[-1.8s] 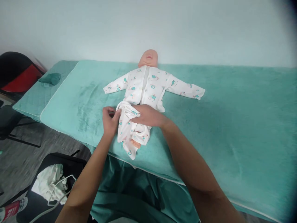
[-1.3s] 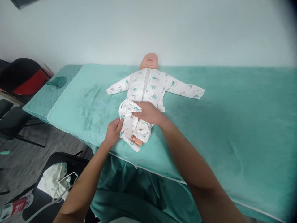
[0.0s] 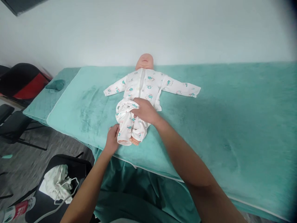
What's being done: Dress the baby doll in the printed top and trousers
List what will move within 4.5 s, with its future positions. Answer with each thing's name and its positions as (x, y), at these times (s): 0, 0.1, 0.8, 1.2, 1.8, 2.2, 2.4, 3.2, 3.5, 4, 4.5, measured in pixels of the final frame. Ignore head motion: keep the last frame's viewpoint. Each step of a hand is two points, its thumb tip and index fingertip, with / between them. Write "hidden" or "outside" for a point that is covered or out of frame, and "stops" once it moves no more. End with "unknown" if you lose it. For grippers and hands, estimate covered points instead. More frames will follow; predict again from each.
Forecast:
white printed baby trousers: (130, 123) (130, 123) (130, 125) (131, 123) (135, 123) (135, 123) (135, 123) (132, 123) (130, 122) (134, 116) (135, 118)
left hand: (121, 127)/(122, 133) (121, 127)/(122, 133) (120, 118)/(119, 121) (119, 118)/(118, 120) (132, 105)/(132, 98) (128, 96)/(126, 98) (108, 95)/(105, 99) (122, 116)/(124, 114) (121, 111)/(120, 110) (125, 99)/(122, 103) (122, 108)/(124, 107)
right hand: (133, 110)/(135, 109) (132, 111)/(132, 110) (129, 120)/(131, 120) (131, 115)/(128, 111) (141, 99)/(146, 97) (144, 97)/(145, 100) (177, 85)/(176, 92) (151, 115)/(150, 110) (148, 116)/(152, 114) (153, 102)/(159, 104) (152, 106)/(155, 103)

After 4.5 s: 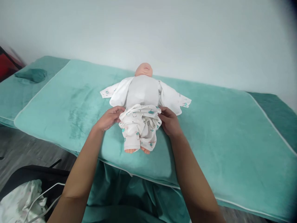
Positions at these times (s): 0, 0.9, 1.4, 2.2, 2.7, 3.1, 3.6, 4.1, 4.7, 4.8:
white printed baby trousers: (140, 126) (141, 126) (140, 128) (142, 127) (143, 128) (141, 128) (141, 119) (142, 119) (139, 117) (140, 118)
left hand: (124, 113)/(125, 112) (127, 121)/(123, 117) (127, 115)/(122, 112) (128, 110)/(125, 107) (126, 109)/(124, 108) (128, 108)/(124, 109) (127, 93)/(125, 95) (138, 98)/(132, 99) (128, 88)/(126, 91) (127, 89)/(127, 92)
right hand: (156, 114)/(158, 111) (153, 115)/(150, 112) (155, 112)/(153, 111) (157, 111)/(157, 109) (158, 111)/(160, 108) (157, 113)/(160, 110) (157, 96)/(161, 97) (158, 96)/(155, 95) (153, 90)/(155, 92) (156, 93)/(157, 96)

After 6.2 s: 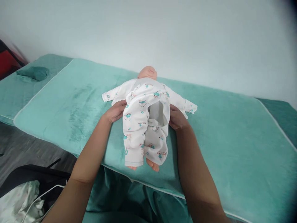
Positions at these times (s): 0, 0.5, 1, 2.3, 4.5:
left hand: (132, 109)/(136, 103) (133, 105)/(134, 99) (137, 100)/(135, 98) (146, 89)/(143, 89) (135, 99)/(136, 99)
right hand: (160, 109)/(158, 104) (160, 107)/(159, 106) (161, 100)/(161, 102) (156, 91)/(158, 93) (157, 98)/(154, 96)

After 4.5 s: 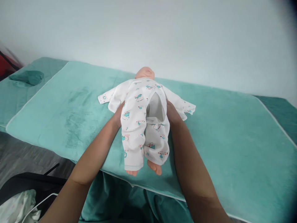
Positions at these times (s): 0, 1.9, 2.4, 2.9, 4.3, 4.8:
left hand: (132, 102)/(133, 102) (132, 97)/(139, 100) (133, 99)/(137, 97) (127, 99)/(131, 95) (135, 85)/(138, 83) (127, 95)/(130, 93)
right hand: (155, 100)/(151, 98) (156, 99)/(155, 94) (161, 98)/(164, 96) (160, 99)/(161, 96) (153, 85)/(152, 85) (160, 94)/(160, 94)

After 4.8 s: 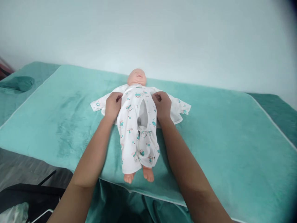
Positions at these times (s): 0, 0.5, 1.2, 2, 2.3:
left hand: (120, 99)/(124, 97) (122, 106)/(125, 106) (132, 106)/(132, 100) (129, 102)/(128, 99) (127, 104)/(128, 100)
right hand: (154, 96)/(154, 97) (151, 102)/(149, 100) (150, 101)/(149, 102) (151, 100)/(151, 102) (151, 102)/(149, 100)

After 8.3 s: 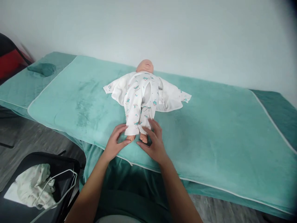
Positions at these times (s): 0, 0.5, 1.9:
left hand: (130, 140)/(128, 127) (132, 138)/(133, 129) (129, 139)/(129, 133)
right hand: (138, 140)/(142, 128) (137, 137)/(135, 133) (138, 140)/(136, 140)

